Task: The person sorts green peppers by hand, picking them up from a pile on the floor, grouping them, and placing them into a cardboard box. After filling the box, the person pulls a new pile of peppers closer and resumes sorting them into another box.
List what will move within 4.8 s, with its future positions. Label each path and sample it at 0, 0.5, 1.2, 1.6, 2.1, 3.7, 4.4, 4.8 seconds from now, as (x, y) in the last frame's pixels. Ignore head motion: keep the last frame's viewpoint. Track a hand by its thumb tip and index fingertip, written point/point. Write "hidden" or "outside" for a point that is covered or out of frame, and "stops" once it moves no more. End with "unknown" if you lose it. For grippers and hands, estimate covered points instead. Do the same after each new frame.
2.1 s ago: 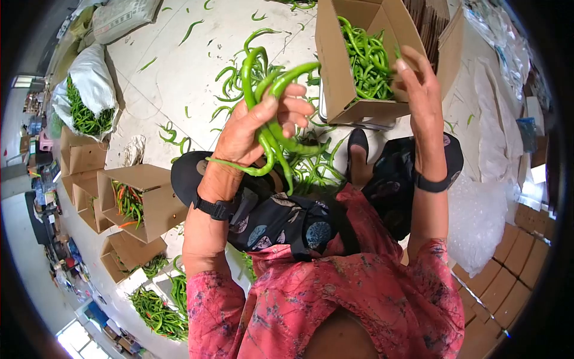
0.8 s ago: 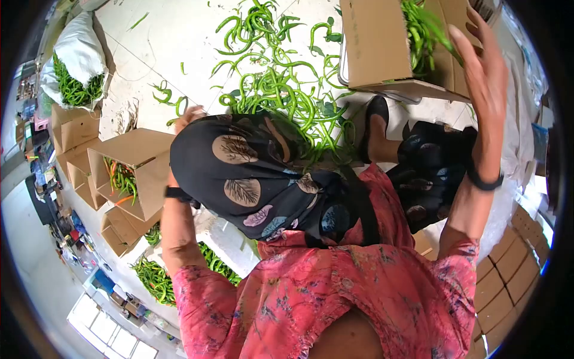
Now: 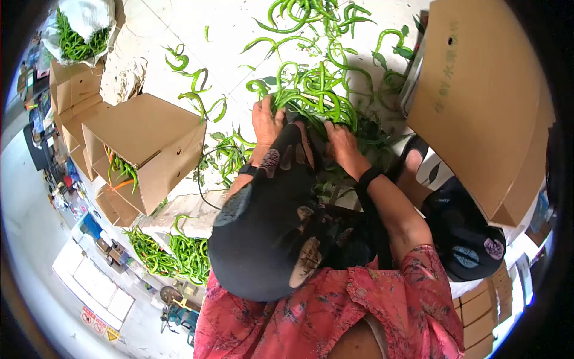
bunch of curled green peppers: hidden hidden hidden hidden (330, 100) (310, 80) (308, 67) (358, 94)
curved green pepper: hidden hidden (249, 64) (290, 109) hidden hidden hidden hidden
left hand: (282, 111)/(269, 96) (268, 114)/(259, 104) (244, 76)/(239, 73) (283, 120)/(279, 109) (231, 127)/(224, 119) (281, 111)/(278, 96) (221, 63)/(218, 55) (220, 49)/(216, 43)
right hand: (330, 144)/(327, 124) (336, 149)/(334, 132) (300, 124)/(297, 125) (297, 118)/(294, 120) (319, 117)/(315, 111) (319, 108)/(304, 95) (318, 75)/(313, 70) (361, 104)/(356, 97)

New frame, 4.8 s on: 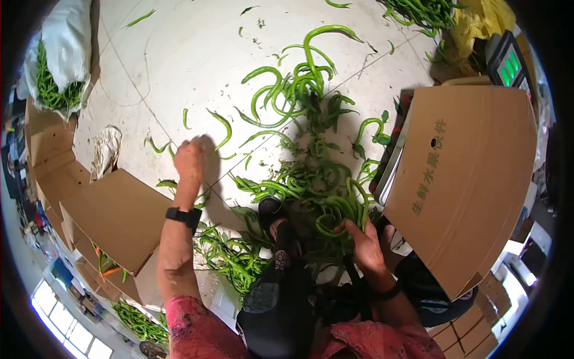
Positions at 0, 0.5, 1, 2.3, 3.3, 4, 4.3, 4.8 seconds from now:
bunch of curled green peppers: (345, 211) (358, 208) (382, 224) (402, 354) outside (385, 349) (386, 355) (386, 348)
long wavy green pepper: (323, 31) (330, 46) (253, 91) hidden hidden hidden hidden hidden
left hand: (202, 144)/(198, 136) (306, 60)/(301, 57) (300, 169)/(310, 144) (396, 355)/(402, 340) outside/(380, 357) outside/(383, 345) outside/(389, 350) (379, 355)/(389, 328)
right hand: (348, 222)/(343, 213) (363, 220)/(357, 214) (385, 242)/(378, 231) (392, 355)/(403, 356) (382, 357)/outside (401, 343)/(396, 333) (411, 341)/(402, 340) (392, 354)/(390, 348)

